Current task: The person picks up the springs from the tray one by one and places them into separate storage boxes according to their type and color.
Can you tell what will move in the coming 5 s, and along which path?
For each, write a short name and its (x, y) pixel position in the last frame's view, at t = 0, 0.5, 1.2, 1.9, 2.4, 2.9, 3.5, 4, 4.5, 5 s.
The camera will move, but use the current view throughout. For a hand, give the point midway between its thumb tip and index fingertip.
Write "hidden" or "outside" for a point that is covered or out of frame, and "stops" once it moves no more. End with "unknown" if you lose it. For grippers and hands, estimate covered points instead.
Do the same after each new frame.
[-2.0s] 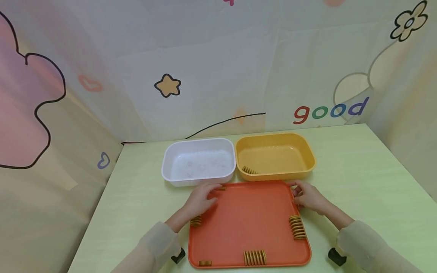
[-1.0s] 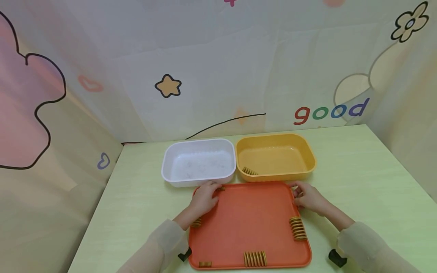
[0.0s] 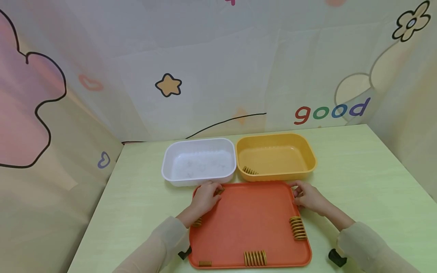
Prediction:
small yellow spring: (220, 192) (221, 194) (218, 193) (214, 190) (214, 183) (214, 178) (211, 173) (208, 171) (206, 167) (204, 165)
left hand: (224, 189) (224, 190) (221, 189) (218, 188) (216, 181) (215, 177) (213, 172) (210, 170) (209, 166) (206, 164)

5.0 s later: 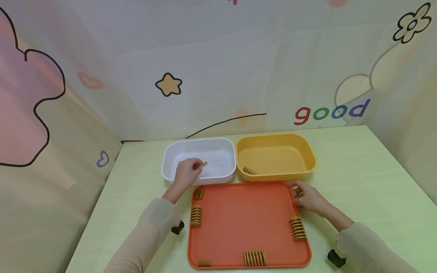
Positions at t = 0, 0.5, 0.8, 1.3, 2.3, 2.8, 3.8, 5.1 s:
small yellow spring: (203, 165) (202, 162) (200, 162) (201, 160) (196, 160) (193, 161) (191, 162) (190, 164)
left hand: (206, 164) (204, 162) (203, 162) (203, 161) (199, 160) (197, 162) (194, 162) (193, 162)

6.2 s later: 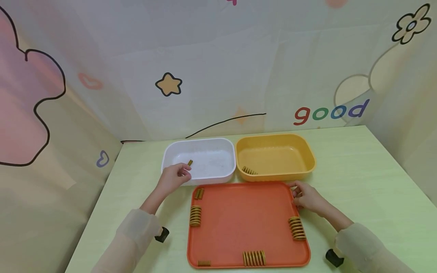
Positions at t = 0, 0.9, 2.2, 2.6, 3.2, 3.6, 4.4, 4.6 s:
left hand: (195, 171) (201, 185) (206, 189) (207, 190) stops

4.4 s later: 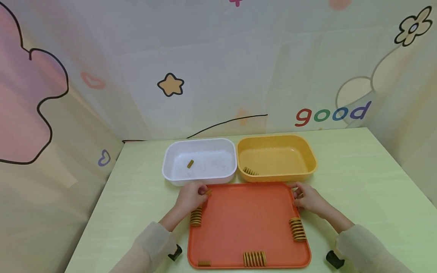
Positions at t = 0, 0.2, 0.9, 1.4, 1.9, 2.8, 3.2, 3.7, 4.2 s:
small yellow spring: (208, 193) (207, 192) (207, 189) (206, 185) (206, 183) (204, 175) (202, 173) (201, 169) (200, 167)
left hand: (211, 190) (210, 189) (209, 188) (208, 185) (208, 182) (206, 175) (204, 173) (204, 170) (202, 167)

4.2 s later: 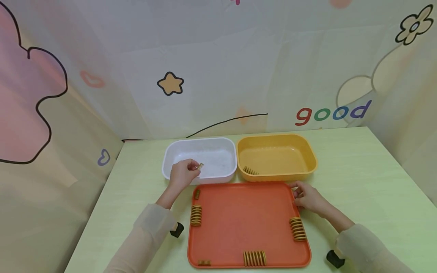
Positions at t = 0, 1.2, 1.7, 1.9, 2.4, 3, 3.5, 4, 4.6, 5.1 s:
small yellow spring: (200, 166) (197, 159) (197, 158) (197, 158) (197, 158) (195, 159) (195, 160) stops

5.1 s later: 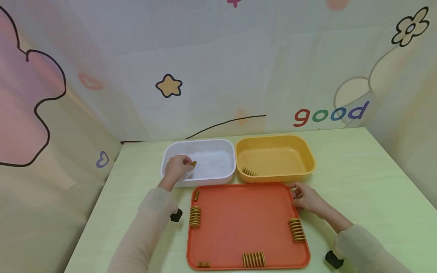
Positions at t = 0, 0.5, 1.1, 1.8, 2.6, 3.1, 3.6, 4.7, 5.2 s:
left hand: (197, 164) (198, 165) (198, 168) (198, 174) (200, 186) (200, 190) (202, 191) stops

